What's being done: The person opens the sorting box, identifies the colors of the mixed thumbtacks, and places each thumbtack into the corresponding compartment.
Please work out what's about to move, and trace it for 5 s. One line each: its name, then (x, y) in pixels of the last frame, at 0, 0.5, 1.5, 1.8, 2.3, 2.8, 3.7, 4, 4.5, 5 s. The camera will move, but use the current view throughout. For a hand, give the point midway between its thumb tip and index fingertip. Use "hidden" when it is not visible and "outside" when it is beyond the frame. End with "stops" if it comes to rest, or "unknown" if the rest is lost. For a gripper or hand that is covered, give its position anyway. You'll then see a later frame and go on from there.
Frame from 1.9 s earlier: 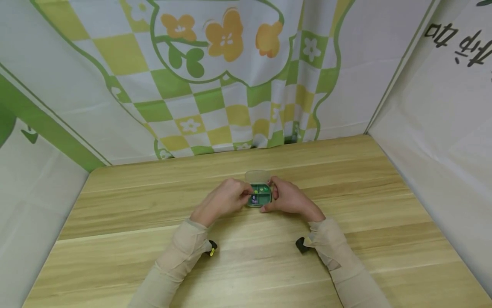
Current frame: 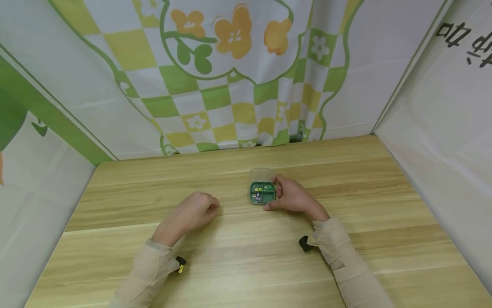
reddish thumbtack: hidden hidden hidden (208, 214) (223, 207) (240, 201) hidden hidden hidden hidden
left hand: (208, 211) (197, 219) (196, 219) (196, 216) (212, 209) (229, 204) (258, 197) stops

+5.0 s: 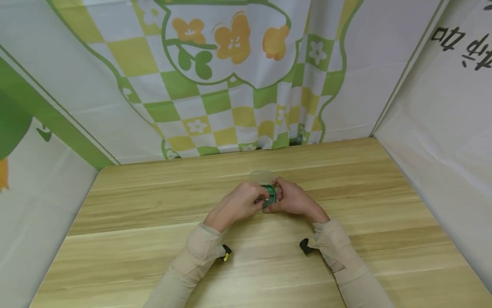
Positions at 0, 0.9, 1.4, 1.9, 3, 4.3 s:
reddish thumbtack: hidden hidden hidden hidden (205, 228) (263, 198)
left hand: (259, 200) (213, 215) (198, 225) (198, 230) (198, 227) (256, 198)

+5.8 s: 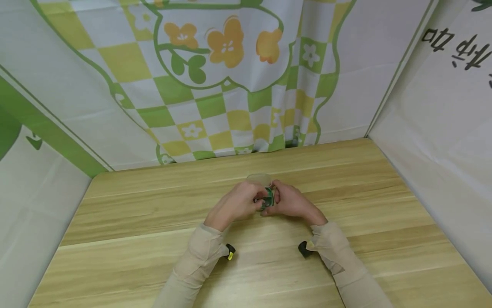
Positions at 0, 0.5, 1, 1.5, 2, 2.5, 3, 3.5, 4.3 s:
green sorting box with clear lid: (261, 198) (261, 198) (260, 198) (254, 198) (253, 196) (255, 196) (254, 191) (253, 193) (258, 203)
left hand: (258, 199) (246, 195) (242, 181) (238, 175) (239, 174) (245, 182) (246, 183) (245, 188) (248, 199)
right hand: (258, 203) (258, 201) (258, 202) (253, 199) (253, 195) (254, 180) (254, 185) (253, 188) (251, 203)

